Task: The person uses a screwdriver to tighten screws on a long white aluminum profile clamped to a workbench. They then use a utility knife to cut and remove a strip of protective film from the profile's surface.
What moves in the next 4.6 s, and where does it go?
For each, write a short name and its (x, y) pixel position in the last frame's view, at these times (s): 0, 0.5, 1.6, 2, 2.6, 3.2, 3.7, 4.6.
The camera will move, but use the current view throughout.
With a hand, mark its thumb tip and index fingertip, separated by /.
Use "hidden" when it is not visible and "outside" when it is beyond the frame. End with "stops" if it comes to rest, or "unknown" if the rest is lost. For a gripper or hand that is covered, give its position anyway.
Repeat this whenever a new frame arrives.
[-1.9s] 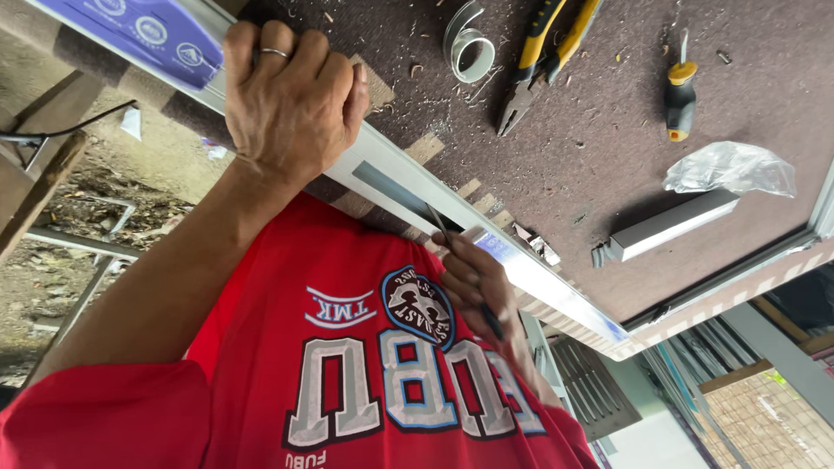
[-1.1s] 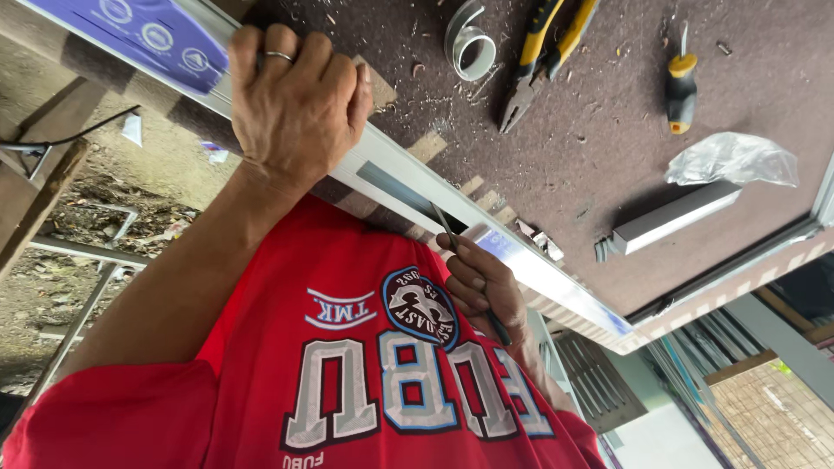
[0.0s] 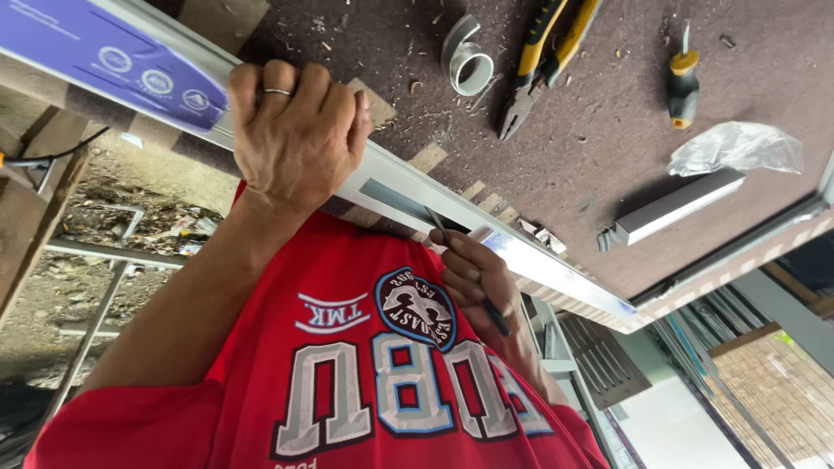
flat metal hand file: (467, 271) (468, 278) (388, 242) (381, 232) (364, 249) (380, 277) (363, 290) (349, 265)
left hand: (350, 98)/(327, 116) (346, 98)/(324, 117) (336, 83)/(306, 102) (327, 68)/(294, 90) (281, 77)/(255, 83) (298, 121)/(268, 138) (283, 128)/(253, 149) (271, 133)/(241, 138)
right hand: (461, 244)/(438, 244) (463, 249)/(440, 248) (380, 208)/(350, 200) (380, 205)/(351, 198) (360, 214)/(331, 215) (374, 250)/(347, 248) (364, 259)/(333, 259) (336, 228)/(313, 228)

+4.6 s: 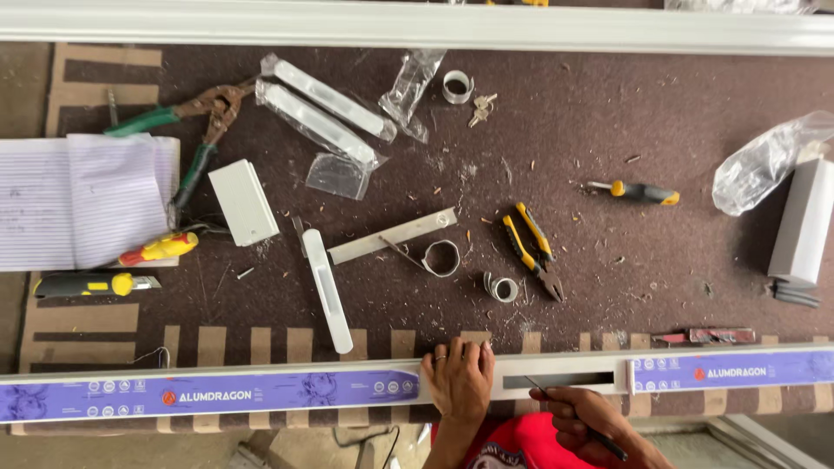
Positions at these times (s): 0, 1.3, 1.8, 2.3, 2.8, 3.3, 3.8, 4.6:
flat metal hand file: (576, 418) (578, 389) (597, 374) (594, 373) (592, 368) (589, 371) (587, 368) (590, 360)
left hand: (487, 345)/(475, 355) (501, 324)/(488, 339) (543, 347)/(519, 313) (529, 349)/(522, 310) (534, 345)/(522, 306) (532, 337)/(522, 305) (535, 340)/(525, 303) (534, 332)/(519, 299)
right hand: (551, 392)/(536, 399) (566, 373)/(550, 382) (572, 344)/(572, 358) (578, 352)/(557, 350) (578, 350)/(558, 351) (571, 348)/(552, 350) (568, 347)/(549, 346) (577, 341)/(558, 343)

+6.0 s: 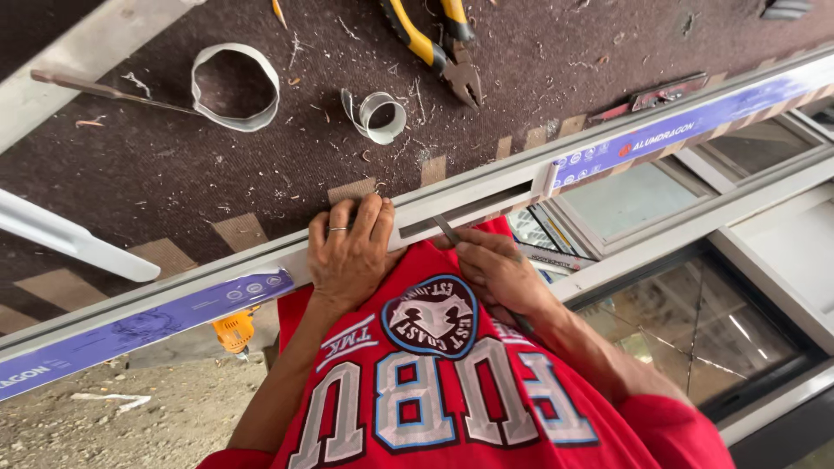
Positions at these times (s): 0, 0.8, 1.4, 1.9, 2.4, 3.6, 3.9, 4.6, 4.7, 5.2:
flat metal hand file: (483, 272) (486, 267) (508, 269) (506, 267) (493, 266) (507, 273) (472, 267) (589, 248) (594, 254) (596, 226)
left hand: (412, 241)/(382, 199) (408, 240)/(376, 196) (397, 234)/(374, 201) (402, 236)/(371, 202) (391, 228)/(374, 200) (363, 234)/(341, 211) (415, 288)/(381, 249) (446, 281)/(359, 270) (478, 285)/(397, 260) (417, 347)/(397, 338)
right hand: (464, 249)/(441, 249) (471, 246)/(446, 240) (489, 245)/(464, 246) (487, 245)/(463, 245) (478, 246)/(454, 246) (487, 239)/(499, 265) (443, 176)/(441, 197) (584, 236)/(548, 225) (596, 244)/(562, 237) (589, 220)/(569, 205)

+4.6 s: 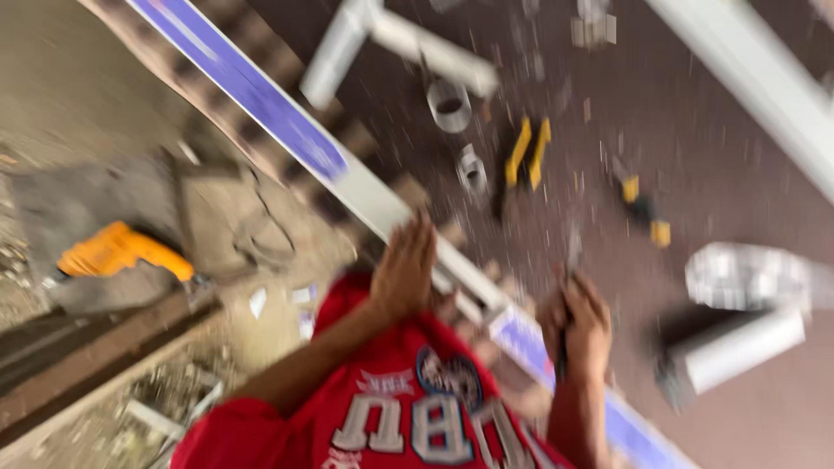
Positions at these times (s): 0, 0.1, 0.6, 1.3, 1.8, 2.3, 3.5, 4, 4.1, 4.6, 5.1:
flat metal hand file: (568, 302) (570, 303) (570, 328) (559, 285) (552, 259) (546, 271) (473, 367) (502, 357) (506, 357) (513, 351) (510, 340)
left hand: (456, 286)/(427, 226) (468, 311)/(446, 247) (374, 333)/(371, 312) (374, 324)/(391, 308) (369, 326)/(360, 299) (336, 318)/(351, 329) (452, 224)/(442, 225) (443, 215)/(430, 219) (440, 206)/(423, 216) (439, 200)/(421, 217) (435, 199)/(421, 212)
right hand: (571, 287)/(556, 267) (576, 293)/(560, 276) (570, 318)/(564, 301) (519, 219)/(525, 204) (544, 263)/(541, 246) (536, 272)/(549, 245) (481, 352)/(466, 345) (504, 337)/(488, 335) (506, 332)/(494, 335) (501, 320)/(493, 325) (493, 305)/(483, 309)

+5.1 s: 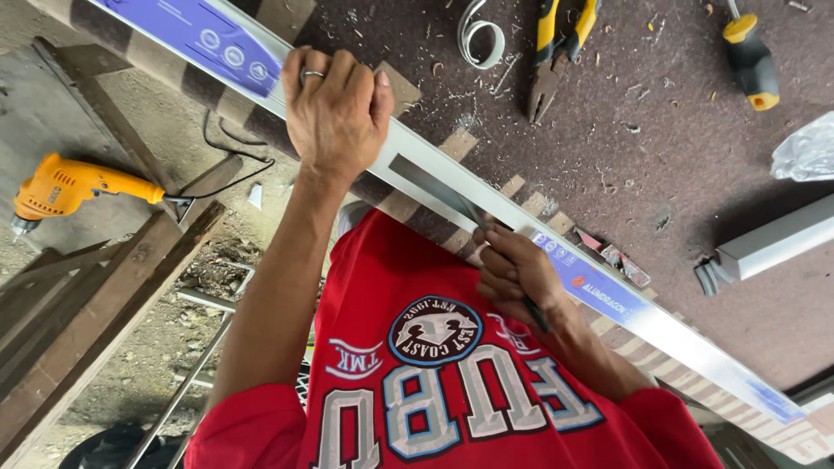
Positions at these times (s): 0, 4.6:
flat metal hand file: (506, 267) (424, 221)
left hand: (379, 73)/(362, 98) (296, 60)/(288, 79)
right hand: (481, 222)/(468, 231) (410, 220)/(395, 200)

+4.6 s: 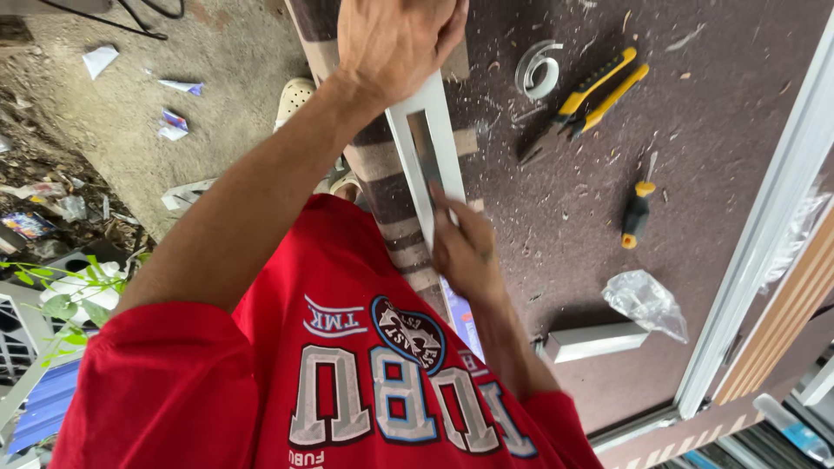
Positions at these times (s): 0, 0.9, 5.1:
flat metal hand file: (450, 215) (439, 176) (437, 244)
right hand: (439, 207)/(429, 180) (431, 181)/(419, 156) (440, 253)/(428, 223)

